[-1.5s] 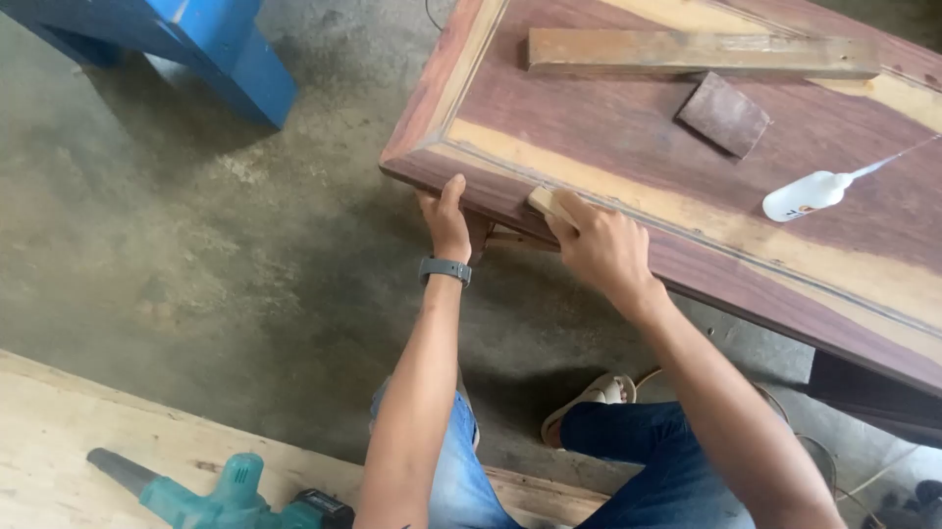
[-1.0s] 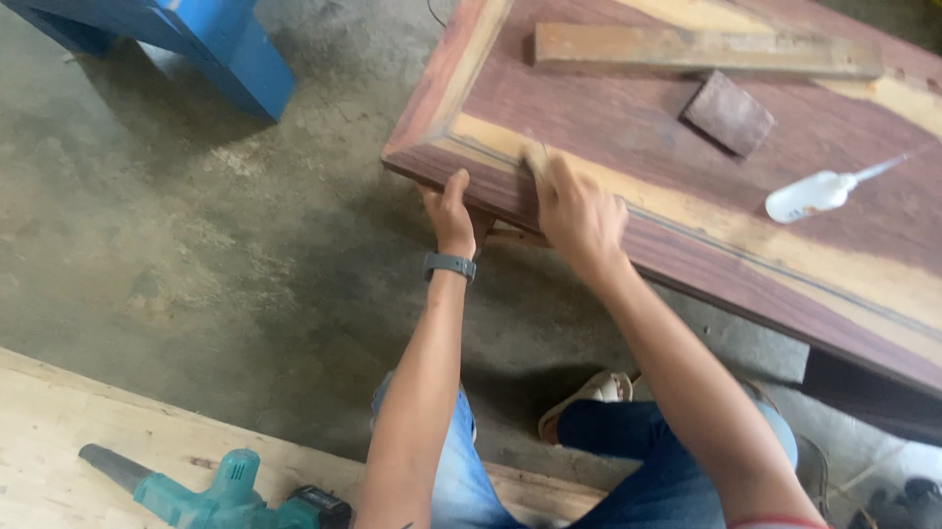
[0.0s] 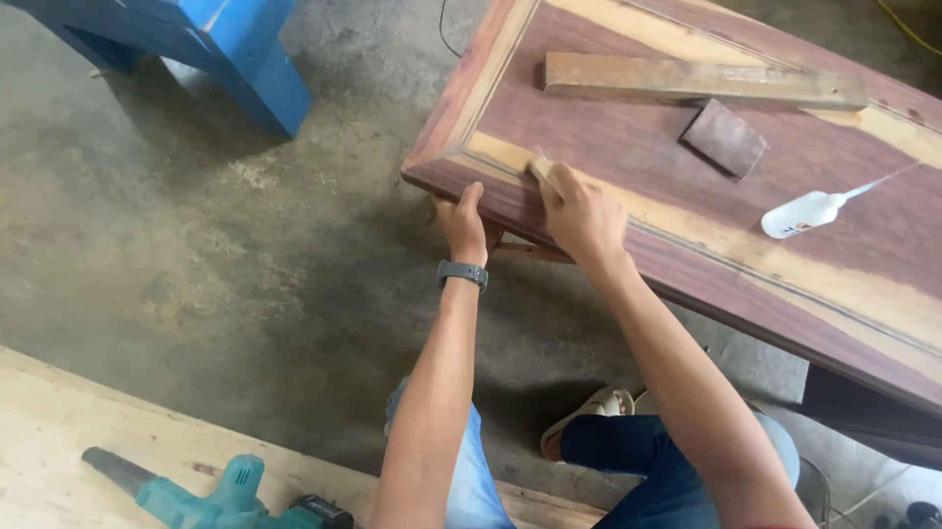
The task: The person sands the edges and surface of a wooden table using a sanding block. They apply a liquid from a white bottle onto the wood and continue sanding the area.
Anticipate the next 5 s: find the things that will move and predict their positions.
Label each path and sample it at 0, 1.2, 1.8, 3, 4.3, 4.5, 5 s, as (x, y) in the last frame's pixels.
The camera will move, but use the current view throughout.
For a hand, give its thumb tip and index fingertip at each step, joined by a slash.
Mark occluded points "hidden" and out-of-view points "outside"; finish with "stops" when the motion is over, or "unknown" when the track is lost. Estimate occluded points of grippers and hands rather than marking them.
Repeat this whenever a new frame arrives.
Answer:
small wooden sanding block: (546, 173) (535, 205) (531, 167) (498, 154) (581, 198) (580, 209) (620, 206)
left hand: (483, 173)/(439, 162) (484, 169)/(416, 174) (483, 169)/(414, 174) (485, 185)/(411, 184) (475, 199)/(488, 161) (461, 194)/(478, 162) (446, 169)/(450, 135)
right hand: (541, 182)/(553, 181) (530, 219)/(541, 210) (522, 178)/(537, 173) (499, 167)/(505, 154) (584, 213)/(585, 186) (581, 227)/(584, 197) (624, 212)/(629, 192)

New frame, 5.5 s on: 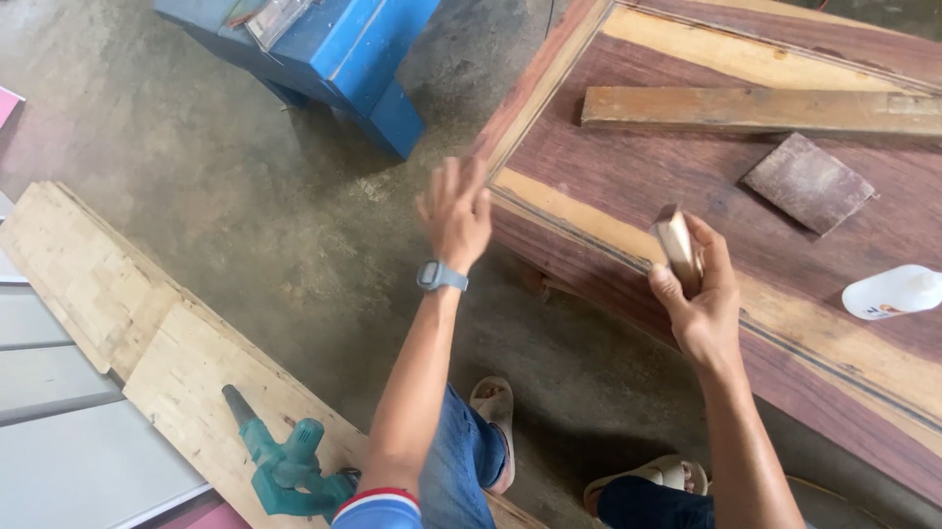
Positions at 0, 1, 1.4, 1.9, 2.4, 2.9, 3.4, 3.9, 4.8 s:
small wooden sanding block: (677, 247) (544, 212) (548, 210) (534, 191) (526, 196) (551, 215) (533, 203) (528, 179) (532, 197)
left hand: (486, 190)/(480, 158) (460, 178)/(461, 180) stops
right hand: (659, 269)/(691, 216) (543, 225)/(546, 209) (549, 227)/(552, 206) (526, 207)/(543, 195) (519, 207)/(532, 191) (549, 227)/(557, 205) (525, 211)/(547, 213) (526, 191)/(537, 180) (532, 209)/(548, 197)

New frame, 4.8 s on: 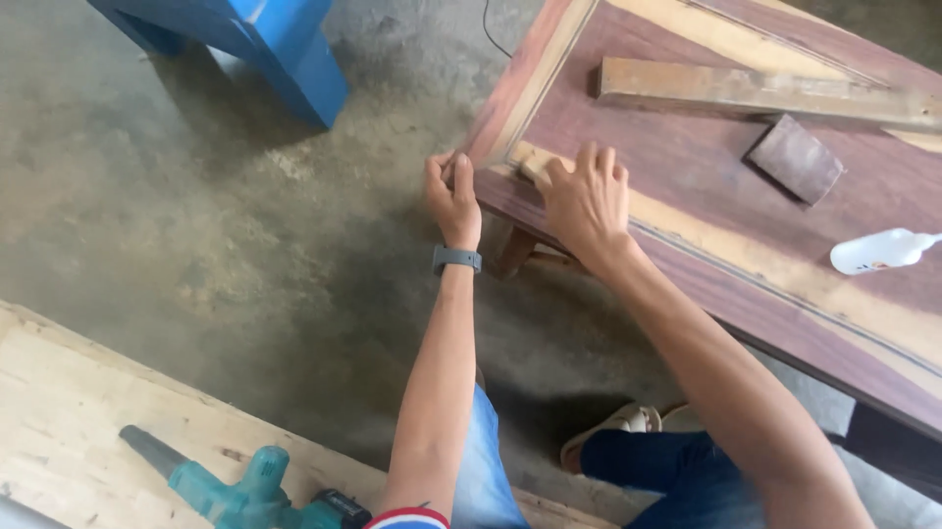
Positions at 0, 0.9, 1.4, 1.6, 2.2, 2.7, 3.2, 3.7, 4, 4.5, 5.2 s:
small wooden sanding block: (539, 172) (519, 146) (505, 180) (505, 112) (528, 150) (525, 163) (473, 152) (494, 142) (499, 181) (502, 175) (506, 163)
left hand: (459, 156)/(458, 159) (457, 155)/(464, 161) (438, 162)/(460, 169) (439, 165)/(460, 175) (515, 141)/(538, 109) (510, 174)/(539, 146) (466, 171)/(461, 156) (494, 154)/(500, 117) (498, 193)/(510, 166) (500, 187)/(511, 162) (508, 170)/(518, 141)
right hand: (540, 184)/(555, 172) (539, 141)/(550, 152) (527, 180)/(544, 194) (510, 122)/(525, 133) (531, 152)/(538, 153) (683, 301)/(680, 285) (739, 293)/(731, 279) (729, 290)/(720, 278) (730, 293)/(720, 282) (727, 289)/(715, 280) (728, 286)/(716, 275)

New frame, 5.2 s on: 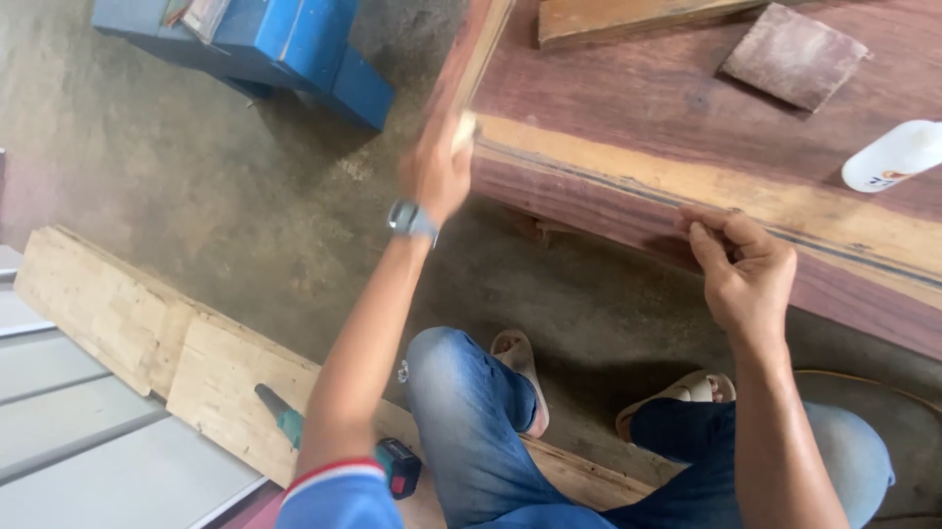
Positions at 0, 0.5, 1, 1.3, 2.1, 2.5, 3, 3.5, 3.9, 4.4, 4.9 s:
small wooden sanding block: (461, 134) (457, 149) (464, 156) (460, 111) (458, 104) (453, 107) (458, 105) (459, 125) (441, 95) (456, 148) (435, 172)
left hand: (466, 140)/(467, 110) (460, 160)/(456, 128) (460, 168)/(455, 154) (458, 123)/(456, 91) (458, 121)/(457, 90) (452, 119)/(447, 97) (458, 119)/(452, 94) (456, 133)/(459, 94) (446, 104)/(434, 96) (451, 159)/(448, 149) (434, 172)/(435, 160)

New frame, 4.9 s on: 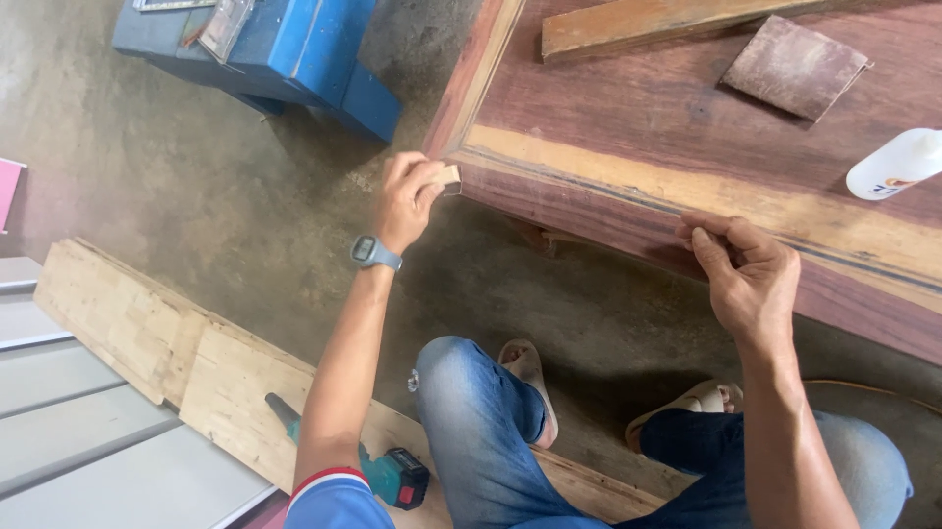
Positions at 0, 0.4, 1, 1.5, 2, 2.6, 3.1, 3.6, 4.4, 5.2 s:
small wooden sanding block: (443, 179) (463, 126) (469, 175) (462, 173) (464, 166) (463, 123) (456, 127) (459, 133) (462, 120) (463, 168)
left hand: (441, 179)/(443, 168) (459, 123)/(467, 116) (463, 187)/(463, 166) (456, 184)/(458, 166) (459, 178)/(455, 169) (461, 134)/(455, 111) (454, 137)/(449, 120) (454, 141)/(455, 108) (456, 132)/(455, 113) (458, 172)/(458, 156)

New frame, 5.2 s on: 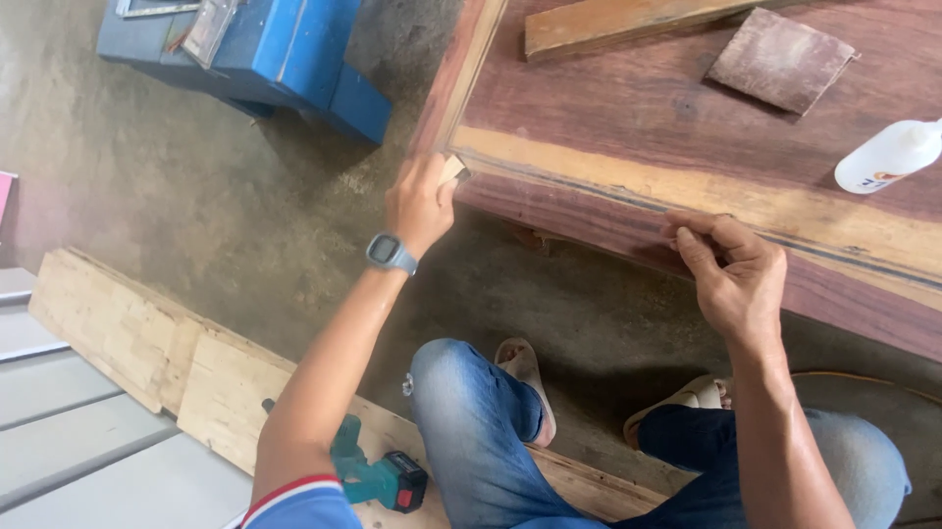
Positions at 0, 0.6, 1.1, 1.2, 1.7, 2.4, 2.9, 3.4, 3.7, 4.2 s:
small wooden sanding block: (452, 170) (457, 117) (364, 226) (367, 227) (403, 212) (572, 171) (638, 159) (647, 148) (646, 150) (634, 158)
left hand: (447, 174)/(447, 158) (454, 129)/(449, 114) (340, 218)/(357, 226) (345, 220)/(361, 228) (392, 201)/(385, 199) (512, 205)/(511, 182) (452, 155)/(449, 125) (448, 152)/(440, 121) (531, 194)/(528, 161) (502, 181)/(496, 153)
right hand: (682, 229)/(670, 218) (682, 227)/(672, 215) (927, 208)/(936, 198) (885, 192)/outside (823, 220)/(825, 230) (569, 191)/(570, 155) (631, 175)/(642, 147) (643, 165)/(654, 138) (642, 164)/(653, 140) (634, 169)/(639, 145)

